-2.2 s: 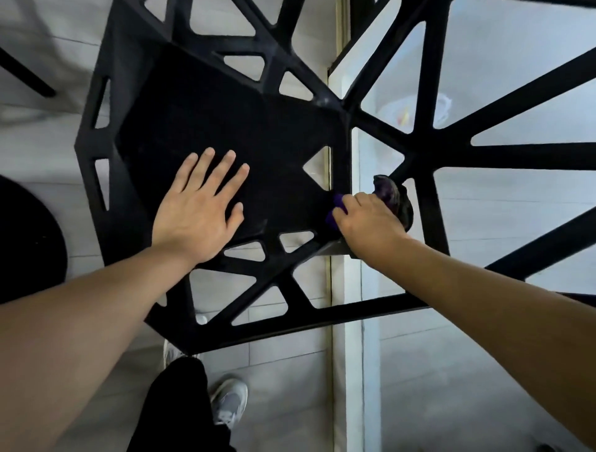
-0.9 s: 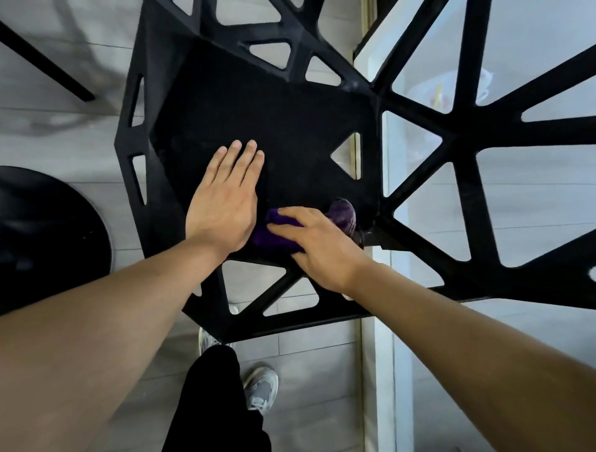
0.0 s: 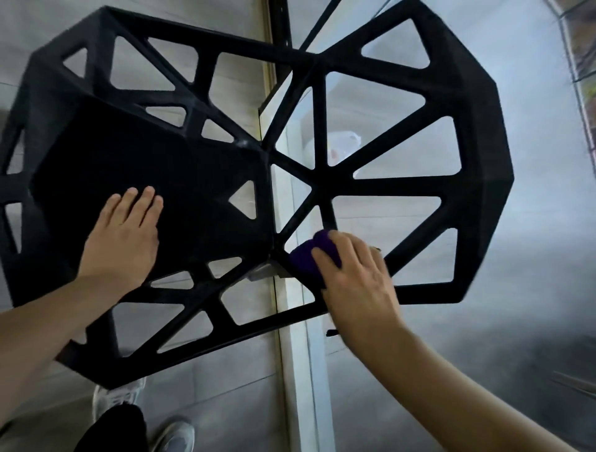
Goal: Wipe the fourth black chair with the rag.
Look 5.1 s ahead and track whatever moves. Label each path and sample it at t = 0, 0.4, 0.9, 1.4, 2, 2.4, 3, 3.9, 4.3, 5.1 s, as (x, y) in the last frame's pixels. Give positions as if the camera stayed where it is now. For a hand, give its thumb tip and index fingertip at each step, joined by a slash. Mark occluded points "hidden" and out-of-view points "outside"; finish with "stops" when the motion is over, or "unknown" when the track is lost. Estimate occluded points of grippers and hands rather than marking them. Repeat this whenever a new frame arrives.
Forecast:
purple and grey rag: (321, 255) (322, 190) (337, 202) (505, 160) (473, 121) (431, 51) (402, 128) (303, 221) (299, 222) (249, 146)
left hand: (156, 233)/(148, 201) (226, 275)/(214, 235) (234, 281)/(217, 234) (231, 284)/(213, 240) (225, 294)/(208, 253) (229, 288)/(210, 250) (234, 281)/(216, 233) (234, 280)/(216, 234) (234, 280)/(216, 233) (218, 269)/(206, 228)
right hand: (327, 290)/(325, 254) (321, 207)/(320, 186) (324, 212)/(318, 200) (497, 197)/(507, 156) (471, 151)/(479, 95) (441, 88)/(438, 49) (370, 151)/(365, 134) (279, 249)/(263, 238) (279, 243)/(263, 223) (233, 152)/(247, 123)

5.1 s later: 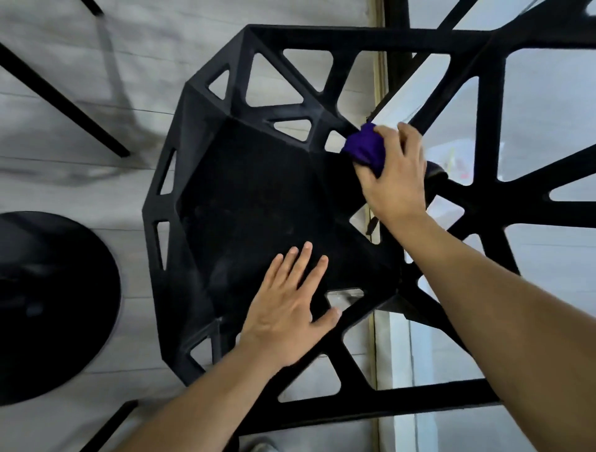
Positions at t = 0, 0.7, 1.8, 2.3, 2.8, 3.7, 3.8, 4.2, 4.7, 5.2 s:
purple and grey rag: (377, 157) (331, 165) (231, 119) (222, 316) (234, 298) (270, 193) (185, 222) (195, 239) (209, 148) (312, 210)
left hand: (336, 302)/(323, 251) (215, 224)/(211, 186) (182, 209)/(170, 180) (177, 212)/(171, 181) (186, 211)/(173, 183) (176, 278)/(158, 243) (179, 284)/(154, 248) (177, 281)/(160, 247) (175, 282)/(151, 245) (194, 275)/(192, 231)
right hand: (358, 163)/(378, 129) (320, 178)/(333, 150) (233, 147)/(226, 102) (226, 335)/(186, 311) (239, 316)/(212, 277) (246, 215)/(250, 174) (193, 245)/(174, 201) (203, 255)/(185, 210) (221, 185)/(216, 139) (293, 228)/(307, 189)

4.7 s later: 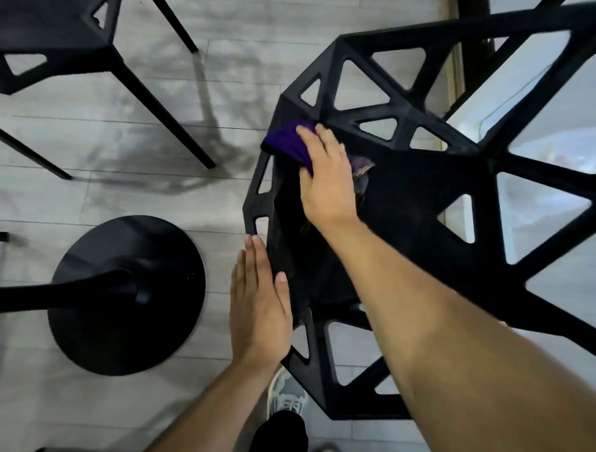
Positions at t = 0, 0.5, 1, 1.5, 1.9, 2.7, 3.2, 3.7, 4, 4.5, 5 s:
purple and grey rag: (305, 151) (402, 208) (317, 157) (483, 268) (551, 226) (471, 155) (518, 193) (415, 278) (393, 297) (360, 299) (292, 398)
left hand: (276, 273)/(255, 238) (289, 268)/(289, 227) (289, 269)/(288, 229) (333, 270)/(337, 240) (375, 277)/(377, 240) (377, 273)/(381, 236) (369, 272)/(378, 239) (298, 312)/(284, 268) (298, 334)/(284, 288) (279, 342)/(284, 287) (269, 340)/(284, 288)
right hand: (314, 185)/(312, 142) (382, 227)/(397, 187) (319, 184)/(322, 141) (475, 287)/(457, 243) (548, 239)/(538, 219) (490, 165)/(471, 148) (545, 221)/(542, 189) (429, 298)/(432, 263) (401, 314)/(397, 280) (366, 314)/(360, 279) (319, 392)/(296, 352)

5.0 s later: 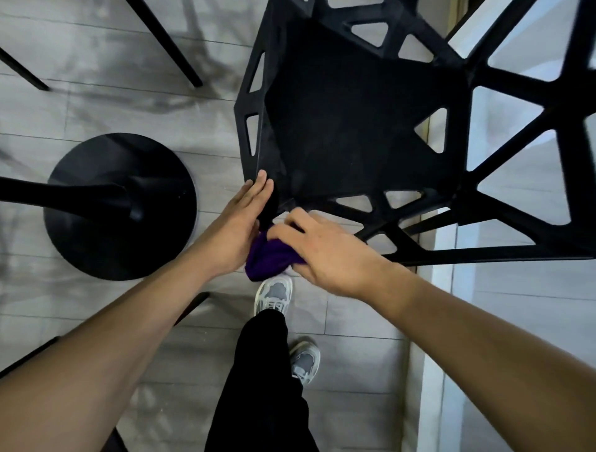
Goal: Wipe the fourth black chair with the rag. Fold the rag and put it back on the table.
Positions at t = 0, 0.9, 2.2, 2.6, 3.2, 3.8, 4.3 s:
purple and grey rag: (272, 256) (357, 167) (576, 95) outside outside hidden hidden
left hand: (254, 223)/(268, 179) (305, 208)/(296, 171) (319, 222)/(306, 176) (318, 229)/(295, 187) (433, 163)/(408, 128) unknown
right hand: (293, 254)/(276, 222) (367, 181)/(375, 157) (585, 112)/(583, 66) outside unknown

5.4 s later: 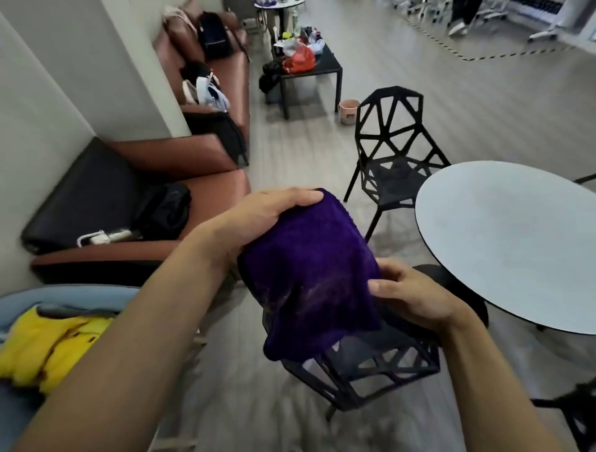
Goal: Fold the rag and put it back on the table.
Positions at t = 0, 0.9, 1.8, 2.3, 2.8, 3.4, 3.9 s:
purple and grey rag: (312, 275) (228, 203) (247, 176) (303, 143) (323, 119) (385, 103) (452, 92)
left hand: (317, 196)/(325, 208) (179, 195)/(182, 157) (217, 156)/(231, 147) (275, 133)/(276, 133) (315, 98)/(311, 102) (392, 89)/(387, 92) (451, 90)/(458, 88)
right hand: (358, 286)/(339, 270) (275, 175)/(272, 176) (308, 147)/(307, 146) (337, 123)/(348, 123) (347, 127)/(345, 123) (403, 97)/(403, 104) (467, 99)/(468, 91)

